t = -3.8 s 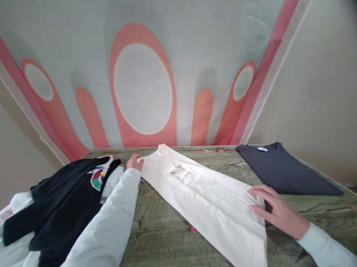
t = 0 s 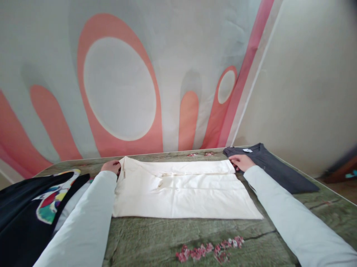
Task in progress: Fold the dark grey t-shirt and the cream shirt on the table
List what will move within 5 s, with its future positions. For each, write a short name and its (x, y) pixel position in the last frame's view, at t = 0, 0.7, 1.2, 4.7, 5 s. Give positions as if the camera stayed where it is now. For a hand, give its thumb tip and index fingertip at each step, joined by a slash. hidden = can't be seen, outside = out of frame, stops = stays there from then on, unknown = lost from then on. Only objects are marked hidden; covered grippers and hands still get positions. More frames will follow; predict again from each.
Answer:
right hand: (231, 161)/(228, 159) (231, 168)/(226, 166) (227, 166)/(225, 166) (240, 170)/(238, 169) (237, 174)/(238, 177)

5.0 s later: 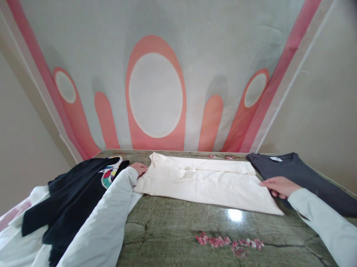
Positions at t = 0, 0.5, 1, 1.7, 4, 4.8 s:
left hand: (148, 168)/(148, 171) (151, 167)/(149, 170) (150, 166)/(148, 169) (152, 165)/(149, 168) (155, 155)/(151, 158) (154, 154)/(151, 155)

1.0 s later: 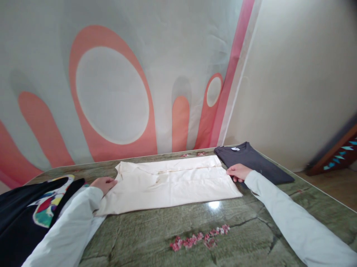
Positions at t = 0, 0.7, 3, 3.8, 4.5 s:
left hand: (117, 181)/(115, 185) (118, 179)/(115, 184) (123, 167)/(119, 170) (121, 166)/(118, 167) (121, 165)/(117, 165)

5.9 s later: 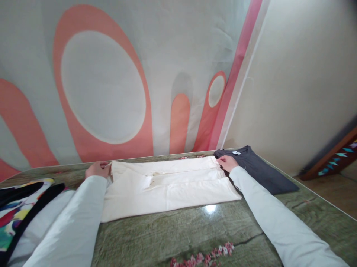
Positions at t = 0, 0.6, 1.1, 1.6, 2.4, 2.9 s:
left hand: (111, 165)/(106, 165) (133, 182)/(128, 174) (140, 176)/(139, 166) (113, 179)/(103, 178) (106, 174)/(101, 169) (108, 171)/(106, 166)
right hand: (217, 161)/(219, 162) (226, 180)/(228, 178) (235, 191)/(236, 196) (236, 192)/(242, 199) (241, 225)/(242, 221) (241, 248)/(242, 253)

